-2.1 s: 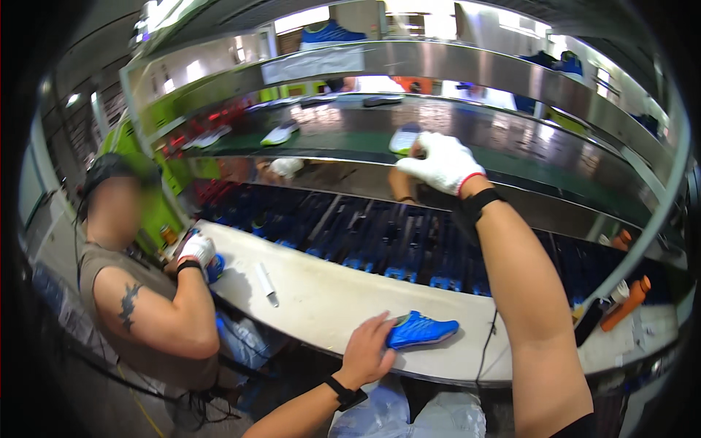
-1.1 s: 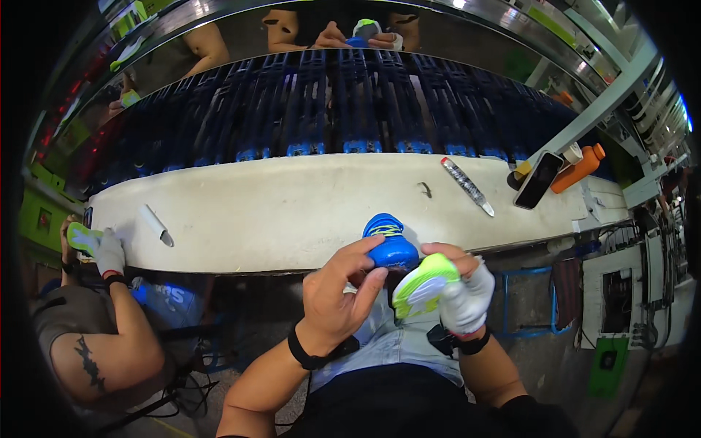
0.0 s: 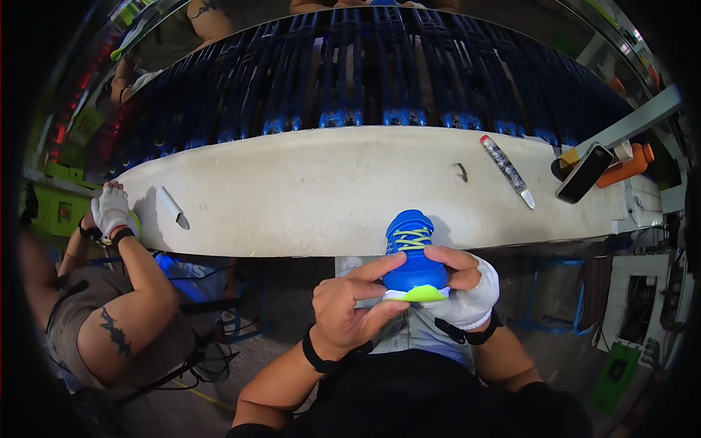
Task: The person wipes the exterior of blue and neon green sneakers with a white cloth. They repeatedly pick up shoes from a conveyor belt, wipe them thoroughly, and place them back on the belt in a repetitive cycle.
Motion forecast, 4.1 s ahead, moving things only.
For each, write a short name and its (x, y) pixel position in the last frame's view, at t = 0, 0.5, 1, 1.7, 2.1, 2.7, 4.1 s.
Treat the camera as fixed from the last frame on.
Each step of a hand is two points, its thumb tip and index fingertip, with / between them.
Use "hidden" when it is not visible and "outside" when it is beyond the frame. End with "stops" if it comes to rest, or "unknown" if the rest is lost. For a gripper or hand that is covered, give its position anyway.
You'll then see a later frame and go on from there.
blue sneaker upper: (413, 251) (399, 256) (379, 255) (465, 240) (478, 231) (449, 248) (476, 190)
white and neon green sole: (417, 295) (391, 296) (379, 286) (484, 269) (493, 263) (454, 279) (494, 180)
left hand: (410, 302)/(377, 288) (401, 307)/(389, 224) (379, 300)/(362, 240) (440, 282)/(432, 265) (454, 286)/(440, 265) (403, 254)/(417, 224) (474, 220)/(457, 168)
right hand: (408, 298)/(438, 282) (385, 298)/(403, 279) (394, 278)/(411, 258) (459, 316)/(484, 246) (472, 297)/(499, 239) (520, 241)/(500, 235) (526, 163)/(464, 127)

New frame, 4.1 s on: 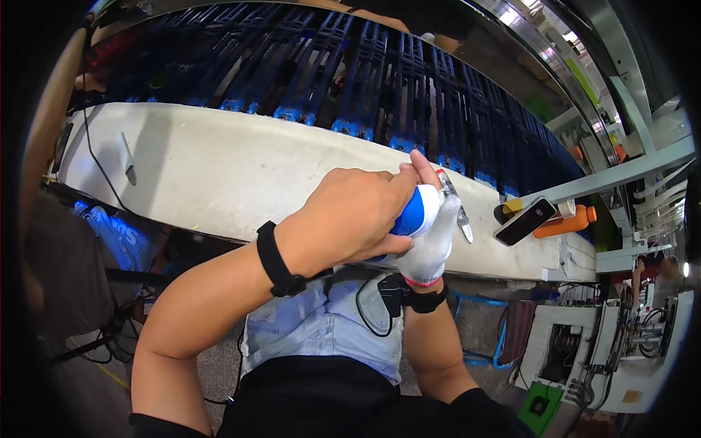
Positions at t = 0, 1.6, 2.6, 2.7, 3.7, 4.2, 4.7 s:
blue sneaker upper: (410, 214) (315, 243) (308, 232) (312, 232) hidden outside (321, 152)
white and neon green sole: (429, 208) (318, 276) (317, 261) (321, 260) hidden hidden hidden
blue sneaker upper: hidden hidden hidden hidden (243, 92) (267, 116) (299, 148)
left hand: (402, 240)/(397, 188) (298, 273)/(276, 240) (308, 263)/(269, 230) (312, 263)/(270, 229) (231, 114)/(233, 87) (212, 68)/(207, 51) (260, 155)/(288, 125)
right hand: (465, 196)/(414, 152) (315, 267)/(344, 213) (318, 267)/(362, 202) (320, 265)/(366, 199) outside/(468, 19) outside/(452, 6) (439, 1)/(455, 14)

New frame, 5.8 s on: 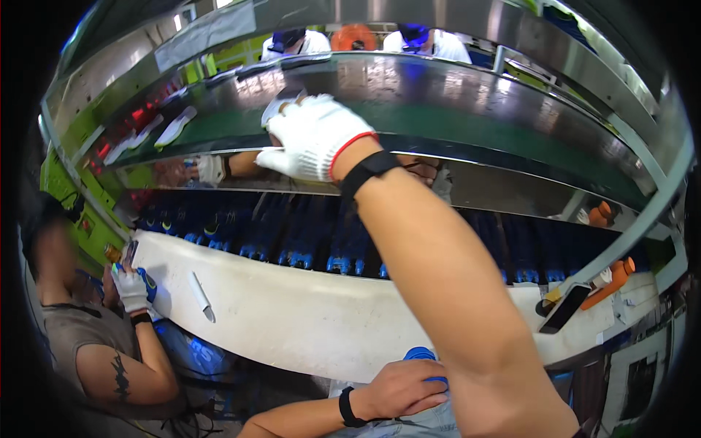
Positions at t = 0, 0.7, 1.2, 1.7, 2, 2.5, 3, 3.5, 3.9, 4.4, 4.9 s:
blue sneaker upper: (424, 364) outside outside hidden hidden hidden hidden hidden hidden hidden hidden
blue sneaker upper: (424, 364) (417, 372) (412, 375) (410, 371) (412, 377) (409, 383) (393, 373) (367, 373) (359, 378) (400, 383) (425, 384)
white and neon green sole: (282, 107) (477, 323) (465, 370) (416, 393) (412, 402) (411, 405) (385, 389) (358, 388) (361, 390) (400, 400) (440, 404)
left hand: (440, 394)/(439, 381) (407, 385)/(431, 377) (404, 385)/(419, 373) (401, 405)/(391, 397) (404, 415)/(388, 403) (401, 415)/(382, 408) (389, 420)/(385, 371) (355, 401)/(349, 364) (349, 401)/(335, 357) (387, 415)/(392, 384) (416, 409)/(411, 398)
right hand: (264, 159)/(279, 130) (482, 342)/(496, 330) (476, 372)/(480, 363) (416, 409)/(429, 400) (409, 415)/(427, 404) (406, 416)/(428, 406) (379, 403)/(401, 395) (382, 402)/(397, 395) (373, 399)/(390, 389) (410, 401)/(427, 373) (420, 428)/(448, 382)

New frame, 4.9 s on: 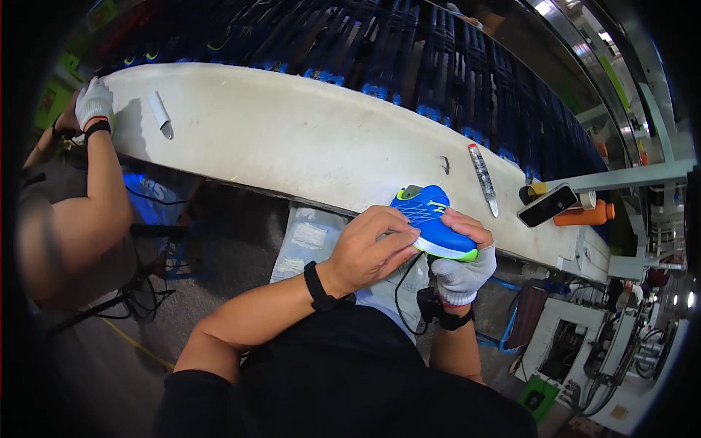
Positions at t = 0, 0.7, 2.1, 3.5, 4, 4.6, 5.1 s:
blue sneaker upper: (430, 219) (420, 219) (429, 217) (391, 164) (440, 183) (400, 217) (368, 199)
white and neon green sole: (440, 250) (422, 248) (427, 244) (410, 173) (459, 177) (395, 255) (359, 226)
left hand: (411, 252)/(413, 234) (416, 248)/(408, 218) (406, 241)/(402, 218) (385, 192)/(376, 135) (426, 206)/(431, 153) (390, 271)/(411, 210) (362, 242)/(353, 182)
right hand: (424, 272)/(455, 222) (405, 269)/(438, 217) (433, 249)/(459, 224) (430, 132)/(415, 118) (490, 160)/(444, 120) (394, 241)/(416, 201) (370, 238)/(377, 222)

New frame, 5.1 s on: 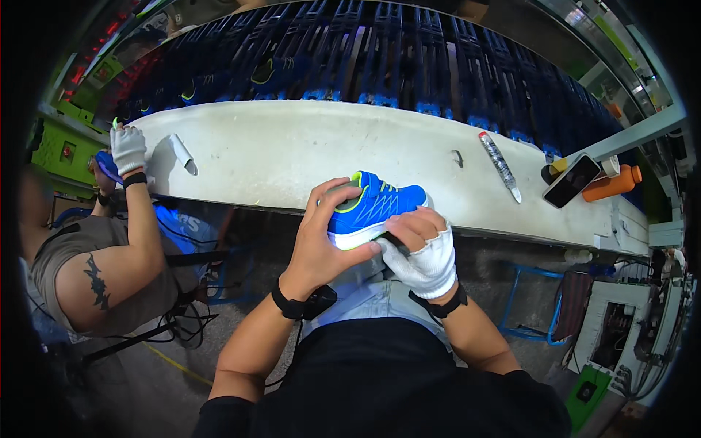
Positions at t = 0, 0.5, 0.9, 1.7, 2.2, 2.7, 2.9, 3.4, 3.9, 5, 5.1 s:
blue sneaker upper: (375, 206) (367, 205) (364, 209) (372, 207) (508, 145) hidden hidden hidden hidden hidden hidden
white and neon green sole: (367, 233) (358, 234) (371, 235) (376, 232) (521, 197) hidden hidden hidden hidden hidden hidden
blue sneaker upper: (279, 69) (279, 69) (279, 69) (279, 69) (279, 69) (279, 69) (279, 69) (309, 72) (379, 131) (433, 202) (434, 205)
left hand: (376, 248)/(358, 191) (371, 246)/(352, 191) (369, 242)/(344, 194) (363, 233)/(343, 196) (349, 179)/(354, 181) (348, 186)/(351, 192) (360, 191)/(360, 184) (306, 88)/(293, 55) (382, 124)/(370, 102) (429, 225)/(454, 208) (427, 231)/(453, 216)
right hand: (385, 243)/(386, 227) (375, 241)/(392, 215) (373, 241)/(383, 189) (380, 241)/(403, 189) (504, 204)/(576, 151) unknown

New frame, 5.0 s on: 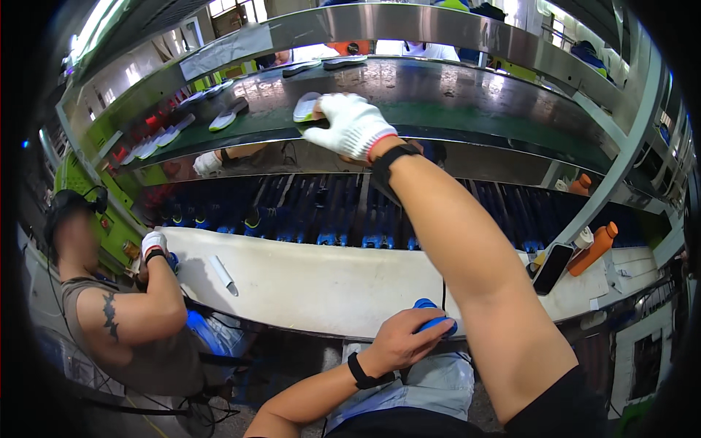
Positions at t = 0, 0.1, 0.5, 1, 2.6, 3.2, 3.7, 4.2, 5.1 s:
blue sneaker upper: (434, 319) (434, 322) (412, 323) (419, 323) (395, 329) (388, 329) (386, 332) (386, 333) (422, 333)
white and neon green sole: (310, 111) (327, 112) (462, 305) (422, 349) (381, 353) (372, 355) (369, 356) (378, 354) (440, 360)
left hand: (435, 336)/(450, 320) (434, 340)/(450, 326) (407, 338)/(412, 321) (409, 350)/(401, 342) (385, 373)/(374, 316) (377, 364)/(359, 317) (363, 362)/(354, 318) (369, 357)/(352, 313) (433, 367)/(427, 344)
right hand: (311, 133)/(318, 116) (341, 133)/(346, 116) (473, 297)/(480, 288) (434, 357)/(439, 345) (401, 362)/(409, 347) (395, 366)/(402, 345) (394, 359)/(402, 340) (385, 360)/(400, 351) (423, 374)/(444, 336)

